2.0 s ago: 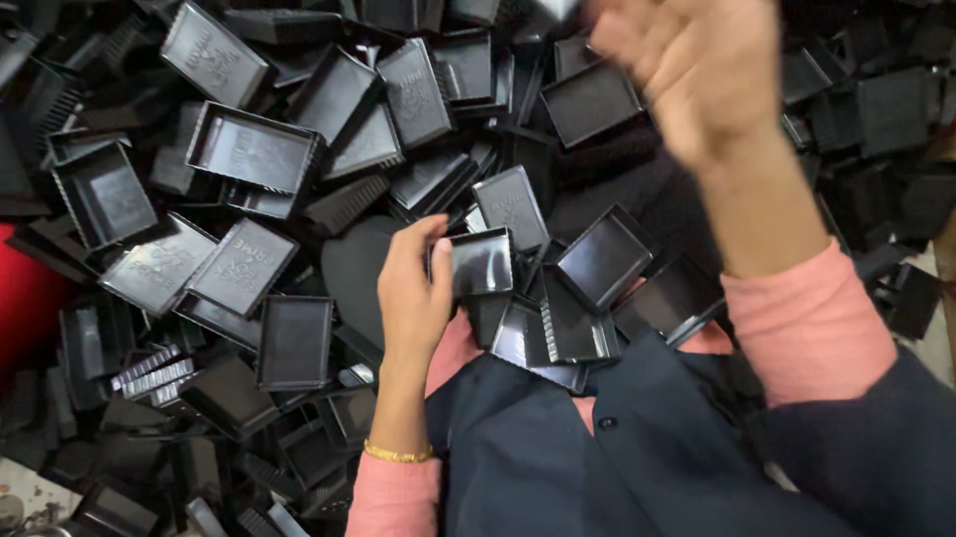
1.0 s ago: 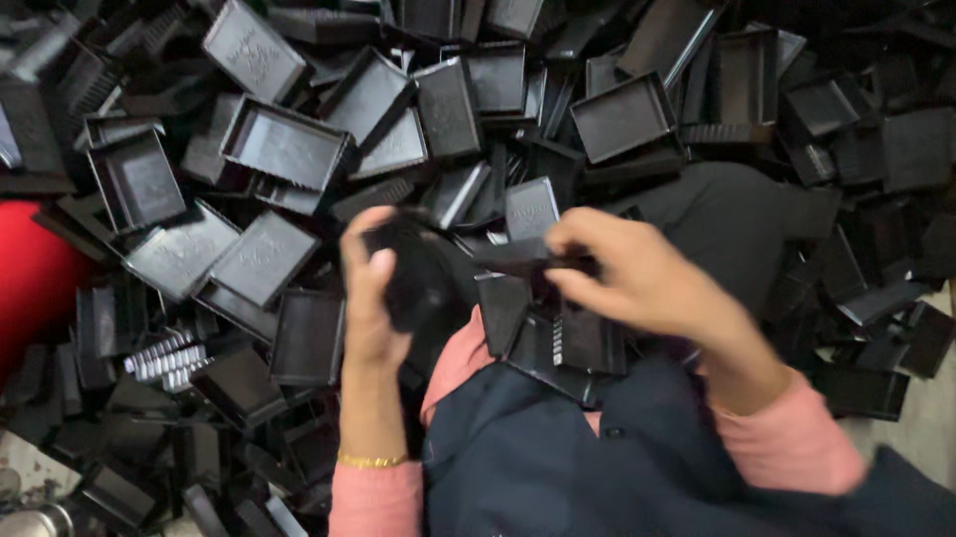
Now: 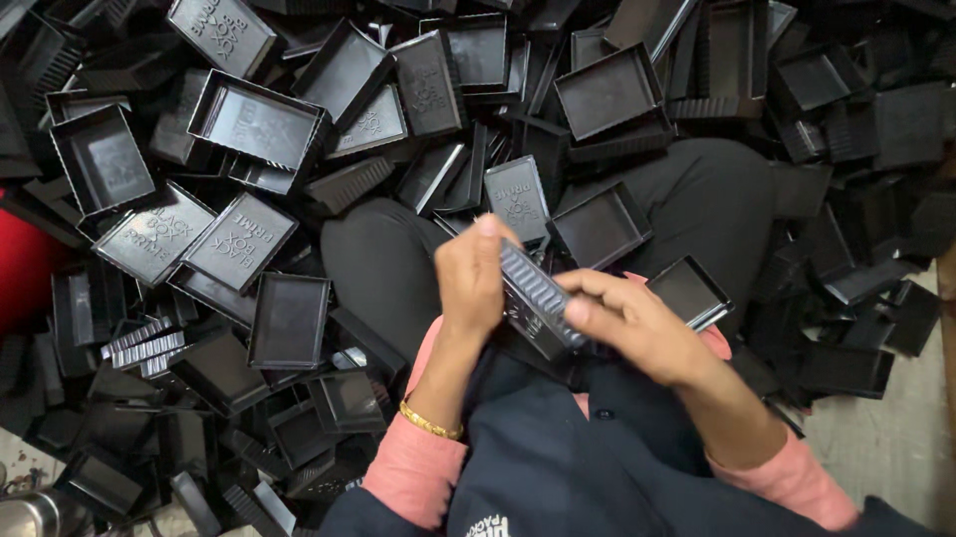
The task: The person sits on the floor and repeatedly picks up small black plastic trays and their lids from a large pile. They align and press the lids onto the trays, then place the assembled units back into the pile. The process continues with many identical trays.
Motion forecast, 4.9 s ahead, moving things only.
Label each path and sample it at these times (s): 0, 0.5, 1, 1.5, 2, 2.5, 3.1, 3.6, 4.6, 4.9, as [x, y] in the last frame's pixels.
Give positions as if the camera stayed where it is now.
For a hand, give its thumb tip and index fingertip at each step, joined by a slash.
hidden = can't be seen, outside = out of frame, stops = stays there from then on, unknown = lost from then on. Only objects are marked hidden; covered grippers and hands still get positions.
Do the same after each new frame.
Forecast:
black plastic tray: [435, 179] [445, 172] [482, 172] [506, 234] [524, 259] [483, 285] hidden hidden hidden hidden
black plastic lid: [608, 92] [608, 92] [592, 116] [529, 195] [536, 257] [476, 292] hidden hidden hidden hidden
black plastic tray: hidden hidden hidden [477, 183] [477, 183] [477, 183] [497, 192] [493, 217] [539, 262] outside
black plastic lid: [600, 228] [600, 228] [600, 228] [600, 228] [600, 228] [600, 228] [600, 228] [545, 239] [532, 274] outside
left hand: [487, 220]/[509, 241] [457, 181]/[449, 170] [480, 171]/[459, 122] [481, 179]/[507, 136] [505, 210]/[517, 155] [391, 227]/[434, 241] [481, 179]/[441, 133] [449, 192]/[480, 173] [483, 189]/[487, 217] [470, 234]/[466, 217]
right hand: [555, 312]/[529, 291] outside [604, 115]/[578, 89] [543, 258]/[537, 168] [549, 260]/[544, 196] [493, 339]/[498, 290] [592, 220]/[557, 142] [546, 282]/[582, 237] [552, 307]/[559, 292] [609, 10]/[611, 25]

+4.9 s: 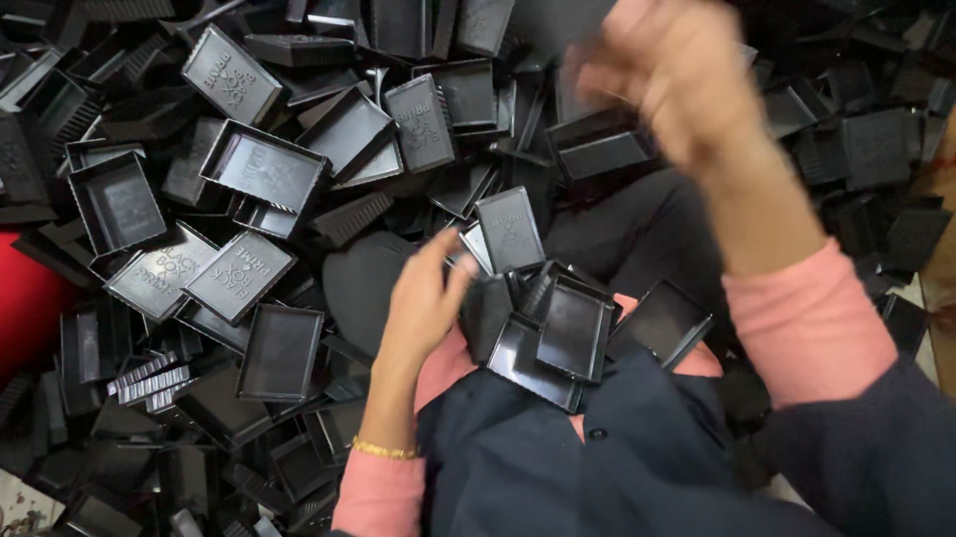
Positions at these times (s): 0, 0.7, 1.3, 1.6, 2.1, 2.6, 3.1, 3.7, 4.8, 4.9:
black plastic tray: [481, 306] [441, 275] [526, 291] [532, 292] [565, 41] hidden hidden hidden hidden hidden
black plastic lid: hidden [523, 212] [544, 286] [525, 304] [566, 51] hidden hidden hidden hidden hidden
black plastic tray: [463, 186] [463, 186] [463, 186] [463, 186] [428, 187] [416, 208] [473, 264] [495, 268] hidden hidden
black plastic lid: [509, 228] [509, 228] [509, 228] [509, 228] [509, 228] [502, 225] [505, 262] [495, 285] hidden hidden
black plastic tray: hidden hidden hidden hidden hidden hidden hidden [497, 238] [467, 232] [493, 256]
black plastic lid: hidden hidden hidden hidden hidden hidden [556, 155] [556, 155] [551, 192] [527, 205]
left hand: [466, 263]/[463, 247] [395, 237]/[432, 209] [497, 243]/[535, 216] [480, 233]/[496, 246] [463, 200]/[461, 185] [409, 207]/[393, 167] [435, 220]/[478, 192] [441, 225]/[436, 260] [450, 207]/[450, 172] [455, 219]/[485, 199]
right hand: [586, 58]/[589, 71] [540, 252]/[558, 217] [549, 307]/[568, 236] [542, 316]/[529, 295] [580, 130]/[579, 122] [498, 266]/[517, 183] [512, 306]/[518, 234] [521, 317]/[520, 284] [558, 229]/[577, 201] [536, 268]/[566, 234]

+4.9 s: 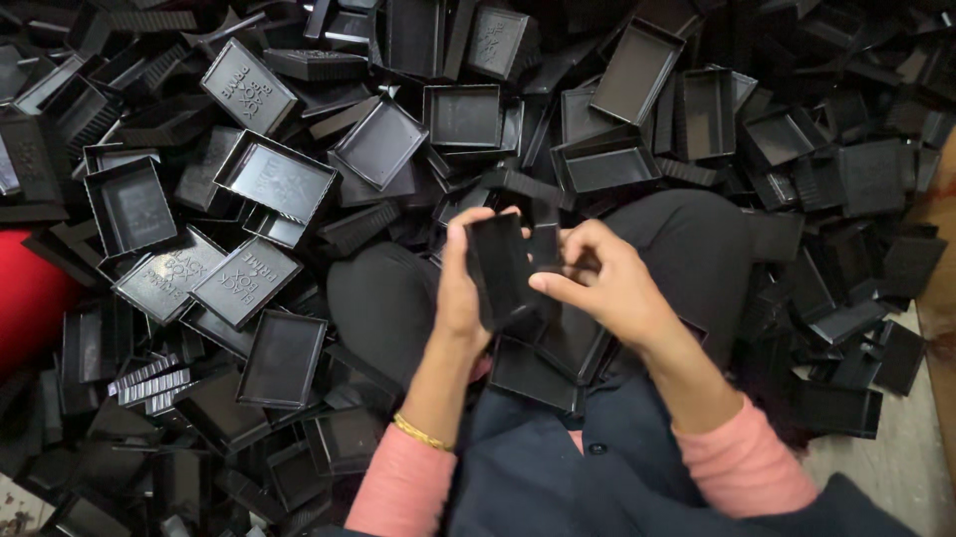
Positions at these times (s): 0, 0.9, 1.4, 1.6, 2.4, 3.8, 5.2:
black plastic tray: [497, 270] [523, 237] hidden hidden hidden hidden hidden
black plastic lid: [532, 221] [526, 249] hidden hidden hidden hidden hidden
black plastic tray: [575, 343] [575, 343] [477, 327] [437, 318] [460, 263] [468, 264] hidden
black plastic lid: [379, 142] [379, 142] [400, 163] [398, 163] [474, 258] [473, 254] hidden
black plastic lid: hidden hidden hidden hidden [515, 222] hidden [512, 277]
left hand: [461, 232]/[491, 214] [486, 231]/[495, 248] [456, 308]/[457, 266] [419, 300]/[417, 266] [428, 234]/[459, 202] [401, 215]/[436, 234] [429, 231]/[481, 209]
right hand: [539, 283]/[569, 251] [550, 228]/[576, 214] [421, 179]/[433, 183] [412, 179]/[423, 167] [485, 302]/[502, 281] [515, 239]/[533, 218] [506, 336]/[526, 246]

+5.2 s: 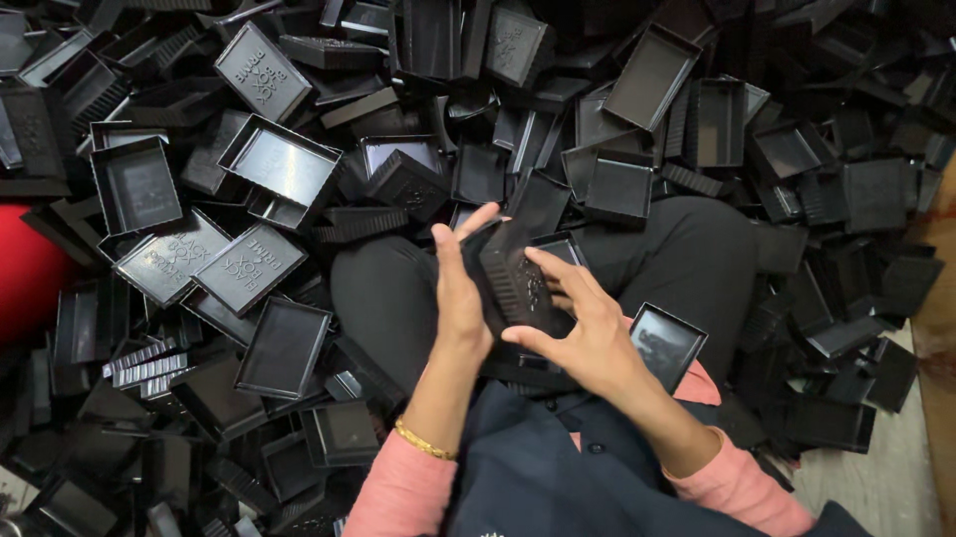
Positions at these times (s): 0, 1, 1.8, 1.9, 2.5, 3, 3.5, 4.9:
black plastic tray: [490, 283] [636, 12] hidden hidden hidden hidden hidden hidden
black plastic lid: [518, 277] [637, 21] hidden hidden hidden hidden hidden hidden
black plastic tray: [556, 251] [556, 251] [479, 263] [485, 272] [505, 267] [493, 288] hidden hidden
black plastic lid: [538, 201] [538, 201] [515, 256] [519, 257] [524, 264] [488, 304] hidden hidden
black plastic lid: [408, 185] [408, 185] [408, 185] [408, 185] [408, 185] [408, 185] [412, 186] [524, 298]
black plastic tray: hidden hidden hidden hidden [467, 231] [467, 231] [467, 231] [539, 289]
left hand: [437, 226]/[489, 207] [514, 220]/[509, 216] [486, 266]/[476, 217] [469, 244]/[480, 215] [467, 234]/[494, 201] [448, 237]/[443, 267] [410, 193]/[383, 154] [498, 259]/[535, 233]
right hand: [509, 336]/[534, 247] [624, 105]/[611, 78] [512, 310]/[531, 260] [521, 307]/[542, 248] [521, 326]/[540, 259] [523, 325]/[531, 295] [531, 179]/[512, 153] [537, 318]/[553, 258]

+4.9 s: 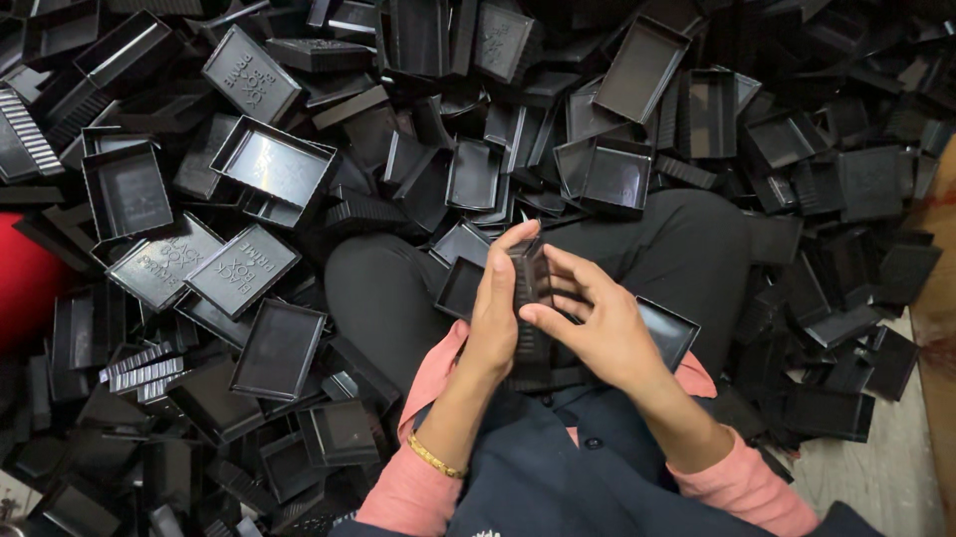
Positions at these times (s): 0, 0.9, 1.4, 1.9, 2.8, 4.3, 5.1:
black plastic lid: hidden [527, 355] [422, 286] [495, 277] [562, 37] hidden hidden
black plastic tray: [463, 289] [463, 289] [482, 268] [515, 273] [556, 20] hidden hidden
black plastic tray: hidden hidden hidden hidden [488, 275] [504, 290] [523, 216]
black plastic lid: hidden hidden hidden hidden hidden [525, 283] [523, 228]
left hand: [495, 256]/[531, 230] [525, 390]/[525, 352] [386, 271]/[397, 226] [465, 252]/[491, 217] [473, 247]/[454, 233] [463, 253]/[502, 234] [470, 256]/[487, 257]
right hand: [536, 315]/[550, 254] [627, 85]/[603, 80] [511, 257]/[508, 240] [504, 331]/[535, 263] [608, 93]/[601, 76] [524, 341]/[542, 281] [555, 203]/[573, 175]

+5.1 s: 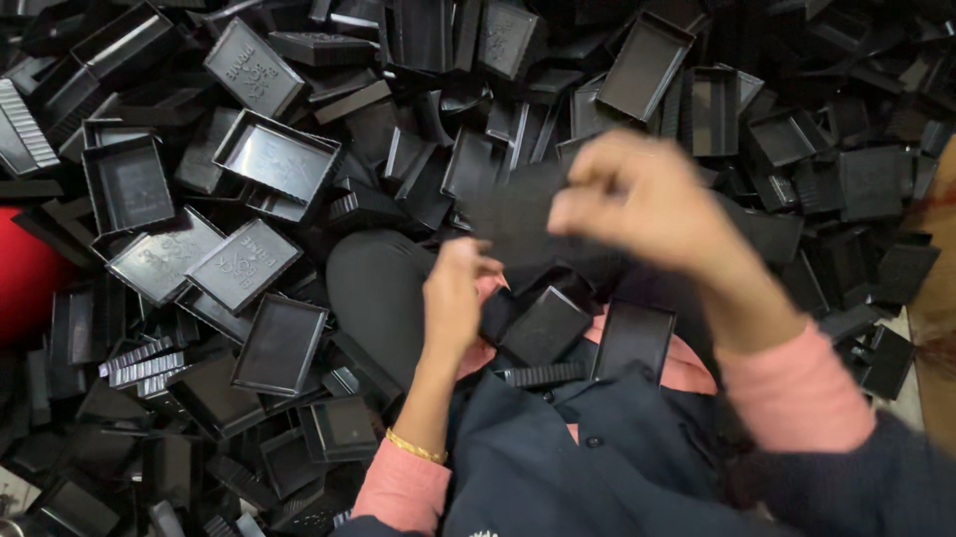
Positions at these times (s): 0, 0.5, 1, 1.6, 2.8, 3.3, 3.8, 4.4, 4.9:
black plastic lid: [544, 327] [483, 297] [509, 294] [512, 292] [495, 305] hidden hidden hidden hidden
black plastic tray: hidden [544, 298] [535, 279] [532, 280] [500, 291] hidden hidden hidden hidden
black plastic lid: [544, 374] [544, 374] [544, 374] [544, 374] hidden [553, 333] [441, 289] [500, 295] [514, 310]
black plastic tray: hidden hidden hidden hidden [536, 281] [537, 284] [531, 274] [531, 270] [519, 299]
left hand: [471, 253]/[487, 255] [464, 282]/[464, 245] [474, 249]/[514, 231] [471, 247]/[512, 229] [423, 248]/[466, 269] [548, 353]/[543, 322] [388, 258]/[443, 230] [451, 250]/[494, 234] [451, 247]/[483, 269]
right hand: [557, 201]/[576, 173] [549, 286]/[535, 265] [550, 326]/[557, 285] [538, 329]/[556, 274] [527, 336]/[547, 301] [550, 281]/[544, 246] [547, 283]/[548, 252] [528, 325]/[553, 248] [535, 348]/[530, 303]

